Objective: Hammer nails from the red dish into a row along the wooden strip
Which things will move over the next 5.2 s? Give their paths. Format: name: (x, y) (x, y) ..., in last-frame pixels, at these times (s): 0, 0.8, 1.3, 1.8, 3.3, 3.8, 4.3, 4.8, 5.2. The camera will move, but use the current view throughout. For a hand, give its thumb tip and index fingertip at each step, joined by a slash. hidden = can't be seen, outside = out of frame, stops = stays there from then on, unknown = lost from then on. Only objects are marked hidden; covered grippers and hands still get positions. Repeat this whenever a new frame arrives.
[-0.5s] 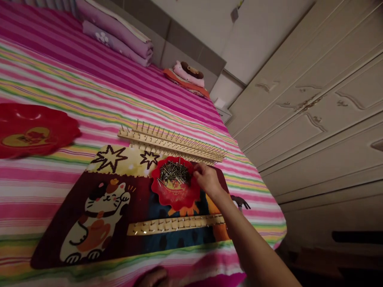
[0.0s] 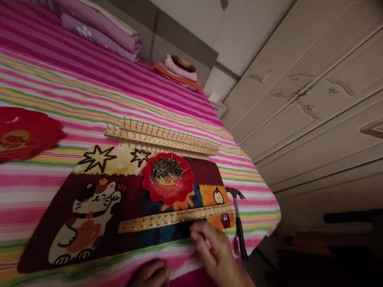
right hand: (196, 233)/(190, 233) outside outside outside/(206, 284) unknown

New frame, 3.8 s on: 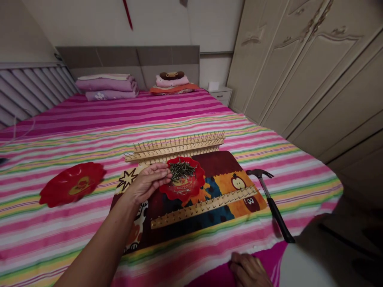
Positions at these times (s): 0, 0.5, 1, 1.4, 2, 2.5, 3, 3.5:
wooden strip with a row of nails: (205, 206) (205, 206) (205, 206) (203, 207) (190, 218) stops
left hand: (168, 173)/(166, 166) (176, 162)/(170, 159) (145, 217)/(142, 210) (153, 234)/(154, 224) (118, 278)/(107, 241) unknown

